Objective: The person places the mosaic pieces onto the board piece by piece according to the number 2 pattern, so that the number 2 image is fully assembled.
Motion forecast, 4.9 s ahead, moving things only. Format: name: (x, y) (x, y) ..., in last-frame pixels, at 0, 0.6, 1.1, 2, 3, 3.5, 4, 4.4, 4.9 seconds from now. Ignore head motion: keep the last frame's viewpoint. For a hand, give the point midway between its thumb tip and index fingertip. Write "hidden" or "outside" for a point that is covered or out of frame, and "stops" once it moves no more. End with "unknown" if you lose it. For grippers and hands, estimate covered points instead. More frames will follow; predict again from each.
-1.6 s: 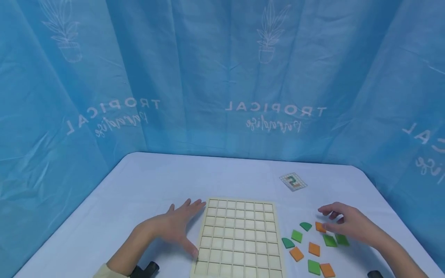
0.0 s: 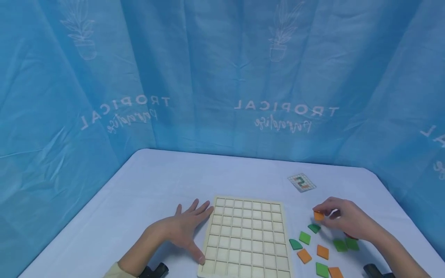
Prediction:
orange square tile: (318, 215) (303, 211) (289, 210) (272, 207) (253, 206) (243, 208) (237, 211) stops
right hand: (309, 216) (294, 212) (282, 210) (265, 206) (246, 205) (237, 208) (231, 212) stops

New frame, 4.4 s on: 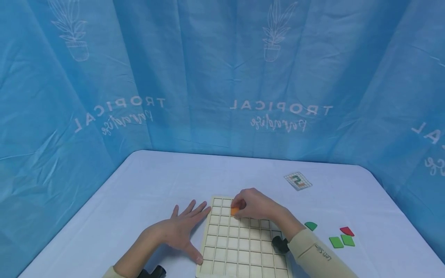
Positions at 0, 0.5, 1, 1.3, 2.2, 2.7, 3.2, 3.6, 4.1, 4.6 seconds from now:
right hand: (229, 212) (230, 210) (254, 199) (271, 199) (291, 218) (297, 219) (297, 231) stops

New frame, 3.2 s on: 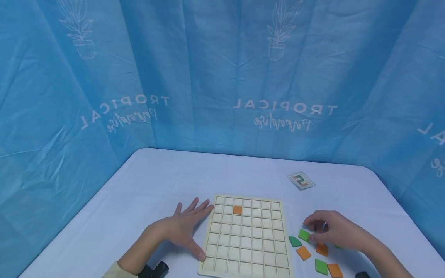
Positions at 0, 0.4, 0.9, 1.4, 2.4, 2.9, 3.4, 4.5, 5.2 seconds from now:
light green square tile: (304, 235) (304, 235) (304, 235) (305, 233) (291, 215) (278, 209) (269, 207) (254, 210) (247, 210)
right hand: (299, 231) (298, 236) (299, 236) (299, 233) (287, 214) (274, 207) (264, 206) (250, 209) (244, 209)

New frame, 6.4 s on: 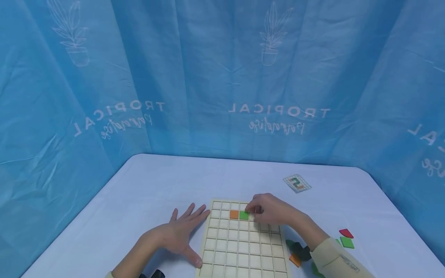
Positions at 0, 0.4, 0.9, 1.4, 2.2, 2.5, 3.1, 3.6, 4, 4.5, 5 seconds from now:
dark green quarter-circle tile: (290, 244) (290, 244) (290, 244) (290, 244) (290, 244) (290, 244) (291, 241) (290, 242) (290, 240) (286, 229) (281, 223)
right hand: (245, 213) (254, 213) (267, 218) (278, 226) (282, 238) (284, 242) (282, 242) (282, 242) (283, 240) (279, 229) (273, 223)

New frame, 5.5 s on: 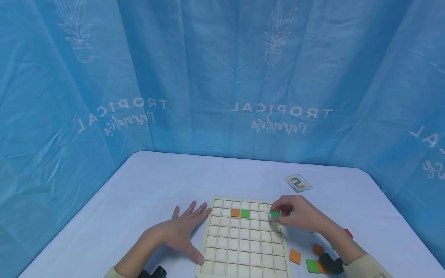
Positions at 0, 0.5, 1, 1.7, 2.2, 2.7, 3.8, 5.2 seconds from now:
dark green quarter-circle tile: (275, 215) (269, 214) (262, 213) (255, 213) stops
right hand: (268, 215) (262, 214) (256, 213) (249, 213) (248, 215) (248, 215) (264, 206) (295, 220)

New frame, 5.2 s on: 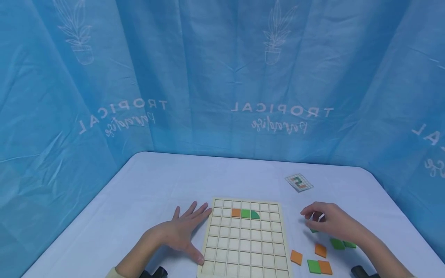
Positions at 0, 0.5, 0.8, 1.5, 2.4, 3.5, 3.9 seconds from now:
light green square tile: (337, 244) (337, 244) (337, 244) (337, 243) (334, 241) (310, 224) (301, 222)
right hand: (296, 219) (310, 225) (318, 229) (327, 241) (324, 240) (301, 223) (292, 221)

